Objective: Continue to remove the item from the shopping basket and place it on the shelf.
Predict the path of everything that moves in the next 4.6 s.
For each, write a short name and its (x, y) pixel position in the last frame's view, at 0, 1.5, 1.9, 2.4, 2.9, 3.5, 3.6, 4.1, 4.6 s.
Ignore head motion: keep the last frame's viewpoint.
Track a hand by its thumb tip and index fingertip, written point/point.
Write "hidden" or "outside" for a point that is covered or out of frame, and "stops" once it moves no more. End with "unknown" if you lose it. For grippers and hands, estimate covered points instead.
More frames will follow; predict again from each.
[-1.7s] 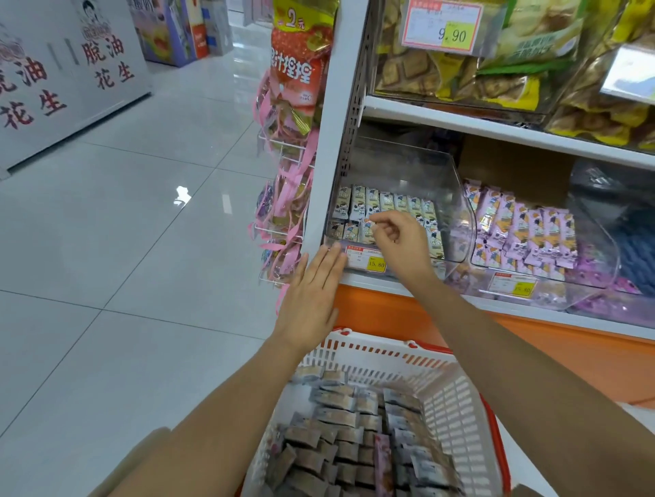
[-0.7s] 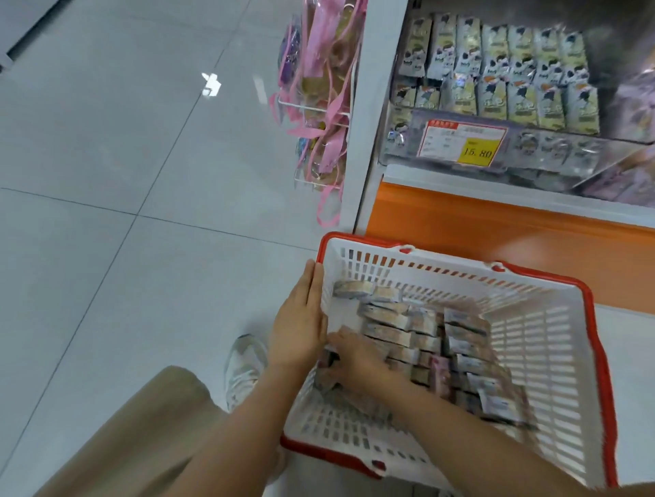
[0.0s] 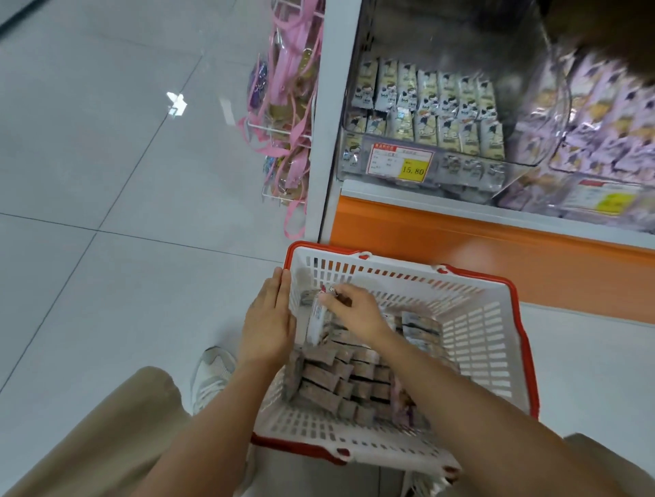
small white-green snack packet: (318, 316) (383, 111) (380, 121) stops
small white-green snack packet: hidden hidden hidden hidden hidden (311, 347) (314, 343) (332, 308) (369, 247)
left hand: (288, 308)/(283, 271) (332, 190)/(359, 114) (336, 187)/(360, 113) (306, 266)/(307, 216) (286, 304)/(281, 261) (288, 309)/(284, 264) (289, 308)/(283, 263) (296, 302)/(281, 262) (356, 241)/(365, 252)
right hand: (319, 293)/(330, 308) (385, 115)/(392, 103) (386, 116)/(380, 130) (368, 221)/(353, 221) (337, 317)/(331, 312) (324, 353)/(319, 344) (323, 345)/(321, 337) (345, 295)/(342, 297) (381, 202)/(379, 225)

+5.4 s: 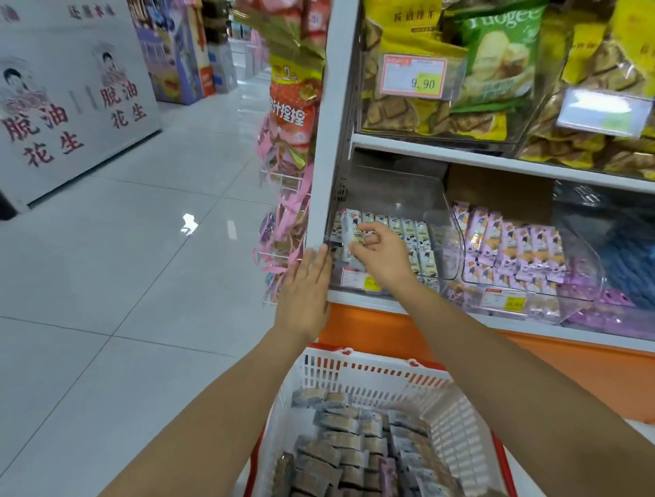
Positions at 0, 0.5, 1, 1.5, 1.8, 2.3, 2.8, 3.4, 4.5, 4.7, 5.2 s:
small white-green snack packet: (351, 234) (335, 252) stops
small white-green snack packet: hidden hidden hidden hidden hidden (328, 438) (321, 420) (344, 355) (425, 222) stops
left hand: (324, 289)/(328, 246) (315, 294)/(326, 253) (315, 301)/(315, 264) (286, 385)/(287, 347) (277, 407)/(283, 362) (278, 407)/(283, 363) (279, 398)/(279, 357) (337, 358)/(344, 356) (340, 290)/(366, 251) stops
right hand: (352, 240)/(358, 225) (335, 248)/(338, 256) (342, 252)/(333, 247) (333, 377)/(328, 374) (331, 420)/(329, 421) (329, 463)/(328, 448) (323, 418)/(324, 405) (345, 334)/(359, 316) (420, 234)/(427, 226) (418, 234)/(426, 231) (413, 236)/(418, 234)

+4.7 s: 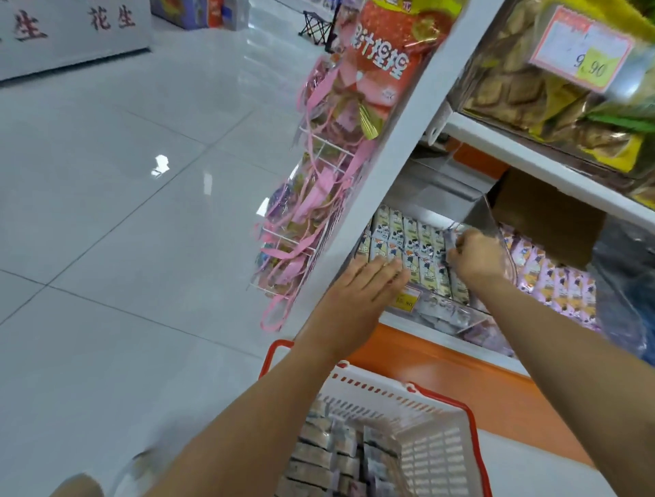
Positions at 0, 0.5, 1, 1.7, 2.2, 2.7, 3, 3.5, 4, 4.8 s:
small white-green snack packet: hidden hidden hidden (308, 428) (304, 436) (313, 405) (339, 378) (396, 326) (447, 255) (444, 240)
left hand: (366, 302)/(402, 268) (360, 305)/(404, 267) (332, 362)/(358, 303) (256, 429)/(265, 372) (259, 415)/(266, 362) (264, 408)/(268, 361) (319, 378)/(322, 357) (393, 346)/(389, 370) (379, 304)/(405, 261) (362, 316)/(398, 269)
right hand: (454, 251)/(462, 249) (450, 252)/(454, 251) (391, 325)/(385, 310) (318, 436)/(316, 420) (317, 449)/(315, 428) (320, 411)/(322, 402) (346, 376)/(351, 365) (400, 370)/(417, 347) (457, 263)/(465, 254) (444, 256)/(448, 239)

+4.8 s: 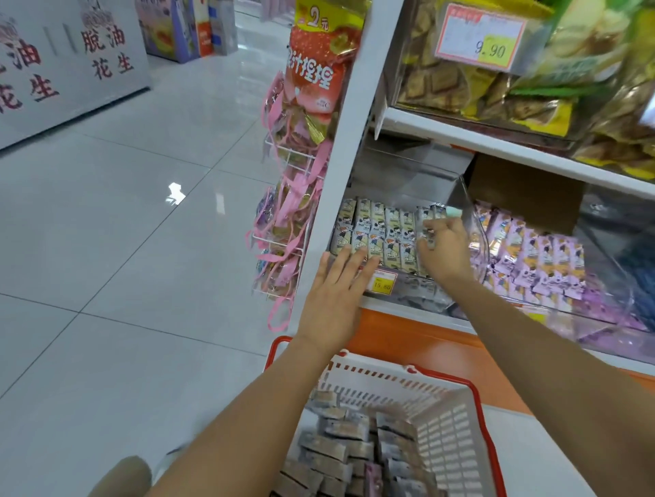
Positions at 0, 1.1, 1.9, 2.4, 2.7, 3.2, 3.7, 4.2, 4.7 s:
small white-green snack packet: hidden (332, 425) (322, 420) (341, 375) (357, 334) (418, 239) (411, 221) stops
left hand: (347, 303)/(373, 256) (263, 400)/(265, 357) (265, 399)/(264, 357) (331, 374)/(335, 386) (345, 342)/(363, 355) (361, 290)/(375, 244) (344, 301)/(370, 253) (351, 298)/(374, 247) (280, 399)/(285, 347)
right hand: (421, 240)/(425, 223) (335, 440)/(330, 432) (326, 415)/(326, 404) (344, 351)/(350, 331) (361, 368)/(373, 336) (423, 257)/(431, 243) (406, 225)/(418, 220) (405, 233)/(408, 222) (338, 368)/(336, 362)

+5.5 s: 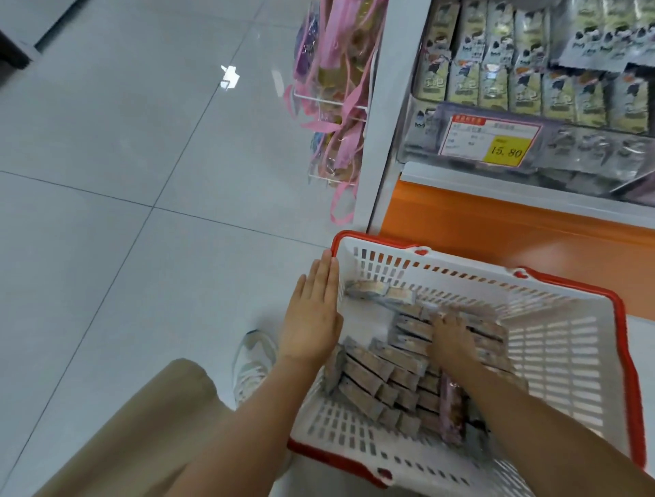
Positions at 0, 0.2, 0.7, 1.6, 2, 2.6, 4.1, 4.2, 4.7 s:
small white-green snack packet: (435, 319) (433, 317) (390, 309) (491, 186) (581, 26) (542, 27) stops
left hand: (332, 300)/(329, 254) (331, 298)/(328, 253) (339, 296)/(330, 251) (478, 180)/(490, 217) (464, 163)/(506, 75) (442, 178)/(488, 101) (331, 304)/(334, 254) (331, 305)/(334, 254) (332, 292)/(332, 248)
right hand: (433, 341)/(434, 313) (426, 338)/(429, 318) (391, 305)/(400, 299) (494, 246)/(524, 196) (588, 66)/(621, 18) (529, 51)/(558, 21) (393, 301)/(398, 294) (392, 298)/(395, 294) (403, 306)/(401, 298)

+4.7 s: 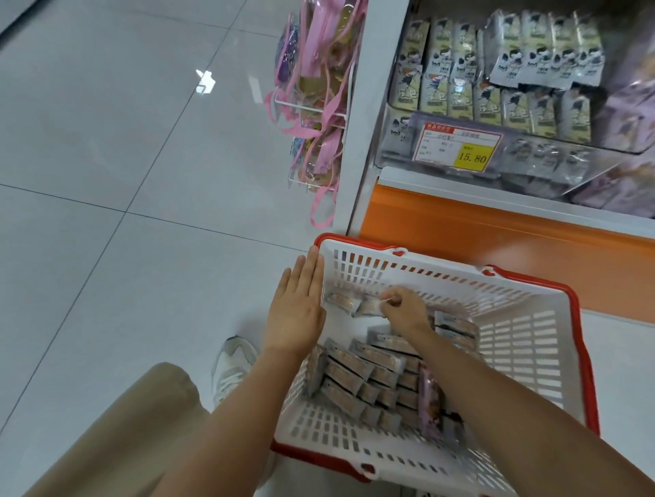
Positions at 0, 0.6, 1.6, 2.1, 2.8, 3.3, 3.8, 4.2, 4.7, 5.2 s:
small white-green snack packet: (372, 306) (391, 266) (502, 61) (477, 47) (470, 50) stops
small white-green snack packet: (343, 300) (343, 300) (343, 300) (343, 300) (343, 300) (343, 300) (348, 306) (356, 308) (374, 314) (429, 279)
left hand: (315, 293)/(314, 250) (393, 284)/(392, 259) (414, 168)/(440, 79) (389, 190)/(429, 107) (378, 225)/(395, 139) (310, 303)/(312, 256) (305, 316)/(310, 264) (307, 301)/(308, 256) (307, 298)/(310, 255) (421, 278)/(426, 260)
right hand: (383, 306)/(381, 299) (408, 256)/(404, 253) (532, 70)/(549, 53) (471, 37)/(489, 35) (455, 102)/(442, 105) (379, 280)/(375, 285) (350, 335)/(352, 318) (360, 326)/(360, 320) (390, 314)/(390, 297) (437, 260)/(454, 233)

